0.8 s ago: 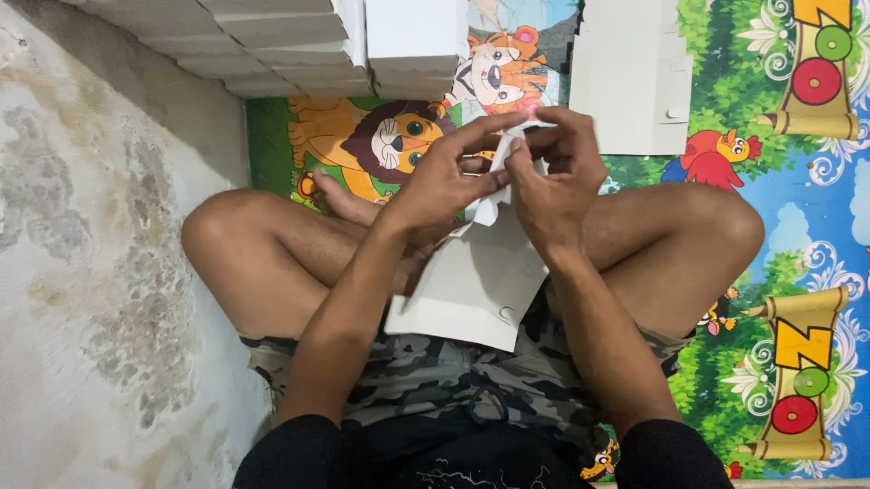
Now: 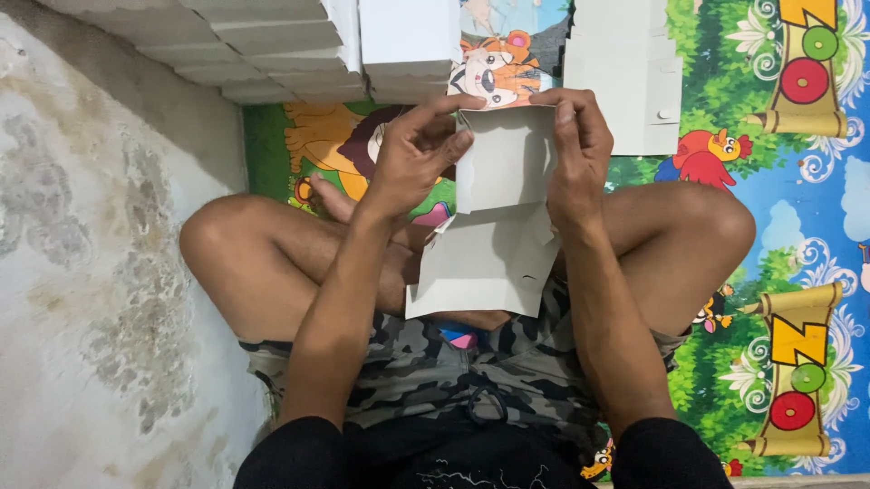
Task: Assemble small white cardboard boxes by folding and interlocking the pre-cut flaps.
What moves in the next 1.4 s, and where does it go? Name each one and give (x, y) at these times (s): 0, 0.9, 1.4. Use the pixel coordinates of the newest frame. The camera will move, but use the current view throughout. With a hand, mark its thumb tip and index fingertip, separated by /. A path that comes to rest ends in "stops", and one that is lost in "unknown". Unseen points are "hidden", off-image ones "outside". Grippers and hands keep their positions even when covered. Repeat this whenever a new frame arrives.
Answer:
white cardboard box blank: (495, 211) (493, 200) (475, 168)
left hand: (473, 134)/(481, 108) (476, 144)/(475, 90) (453, 105)/(445, 97)
right hand: (566, 104)/(536, 107) (585, 94)/(548, 102) (522, 113)/(528, 76)

